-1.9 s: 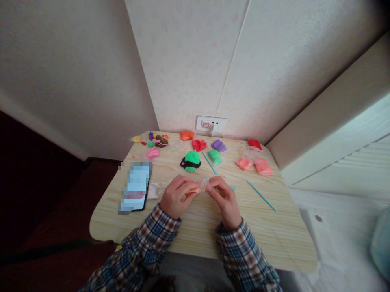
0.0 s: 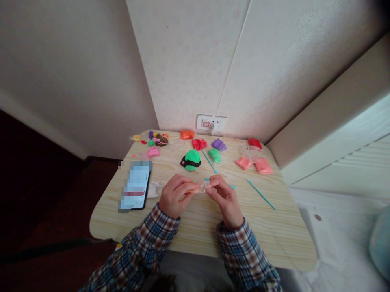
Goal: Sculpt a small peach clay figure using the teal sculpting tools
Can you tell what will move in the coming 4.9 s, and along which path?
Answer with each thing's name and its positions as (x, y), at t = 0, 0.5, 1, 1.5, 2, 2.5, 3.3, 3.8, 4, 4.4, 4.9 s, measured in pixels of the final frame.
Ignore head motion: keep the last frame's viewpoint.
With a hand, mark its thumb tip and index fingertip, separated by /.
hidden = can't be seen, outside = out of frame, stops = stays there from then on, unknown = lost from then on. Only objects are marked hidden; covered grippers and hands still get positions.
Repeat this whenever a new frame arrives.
right hand: (206, 189)/(208, 191) (212, 186)/(208, 192) (207, 187)/(206, 183) (206, 190)/(205, 190) (206, 189)/(208, 189) (209, 187)/(209, 188) (215, 183)/(212, 187) (216, 184)/(212, 178) (215, 188)/(214, 181) (218, 186)/(214, 183) (222, 184)/(213, 181)

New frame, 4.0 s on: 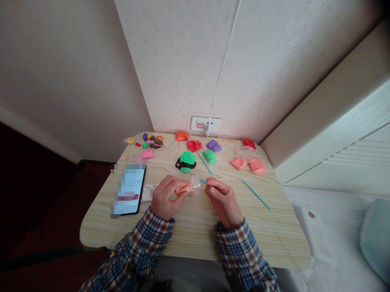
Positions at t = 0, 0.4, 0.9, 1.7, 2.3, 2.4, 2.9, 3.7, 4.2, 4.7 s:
plastic bag of peach clay: (188, 187) (189, 188) (189, 188) (178, 179) (156, 173) (155, 171) (159, 172) stops
tiny peach clay piece: (206, 189) (206, 190) (206, 191) hidden hidden hidden hidden hidden hidden (196, 190)
left hand: (189, 188)/(190, 186) (190, 188)/(190, 186) (189, 188)/(190, 186) (181, 181)/(180, 178) (160, 171)/(156, 167) (159, 171)/(154, 166) (161, 174)/(163, 168) (161, 177)/(162, 164) (166, 175)/(171, 169) (180, 185)/(188, 183)
right hand: (210, 189)/(208, 183) (213, 188)/(209, 185) (217, 185)/(207, 183) (217, 183)/(211, 188) (228, 181)/(224, 183) (232, 180)/(229, 182) (231, 179)/(229, 184) (225, 179)/(221, 188) (215, 185)/(210, 186) (203, 190)/(196, 192)

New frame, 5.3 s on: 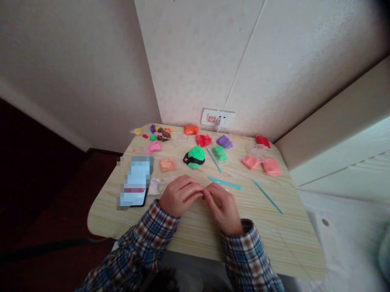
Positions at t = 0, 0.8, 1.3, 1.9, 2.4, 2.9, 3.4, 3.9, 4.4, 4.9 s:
left hand: (204, 192)/(203, 193) (197, 187)/(199, 190) (195, 184)/(196, 188) (195, 184)/(197, 187) (196, 184)/(199, 186) (200, 191)/(202, 193) (199, 189)/(202, 190) stops
right hand: (204, 191)/(201, 202) (206, 191)/(197, 196) (209, 190)/(198, 192) (211, 188)/(204, 185) (211, 190)/(207, 184) (209, 194)/(206, 190) stops

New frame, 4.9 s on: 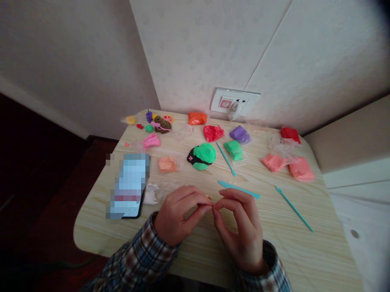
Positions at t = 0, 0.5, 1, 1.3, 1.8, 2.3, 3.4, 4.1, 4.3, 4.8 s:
small peach clay lump: (209, 197) (209, 197) (209, 197) (209, 197) (211, 196) (213, 199) (201, 191) (199, 195) stops
tiny peach clay piece: (213, 206) (213, 206) (221, 205) (227, 204) (226, 205) (221, 208) (216, 197) hidden hidden hidden
left hand: (209, 204)/(213, 208) (209, 205)/(214, 208) (207, 200)/(212, 202) (208, 203)/(212, 192) (212, 199)/(211, 198) (213, 205)/(213, 201) (200, 190)/(204, 185) (162, 205)/(167, 175) (164, 207)/(169, 176) (161, 207)/(170, 178)
right hand: (219, 209)/(215, 208) (221, 210)/(216, 207) (226, 207)/(224, 207) (232, 204)/(230, 206) (230, 205)/(229, 208) (226, 208)/(225, 210) (222, 199)/(216, 197) (231, 201)/(222, 196) (231, 201)/(222, 197) (229, 201)/(219, 194)

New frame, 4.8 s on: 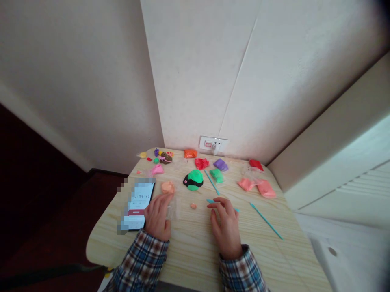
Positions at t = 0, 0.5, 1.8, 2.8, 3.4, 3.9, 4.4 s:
plastic bag of peach clay: (168, 187) (168, 187) hidden (170, 188) (170, 189) (187, 199) (190, 205)
left hand: (163, 222)/(172, 195) (167, 197)/(178, 184) (167, 192)/(179, 190) (168, 193)/(172, 179) (170, 192)/(169, 182) (185, 199)/(188, 195) (184, 203)/(190, 208)
right hand: (216, 212)/(208, 208) (232, 192)/(229, 183) (228, 190)/(223, 187) (226, 191)/(220, 190) (214, 202)/(209, 201) (204, 203)/(201, 201) (200, 206)/(194, 205)

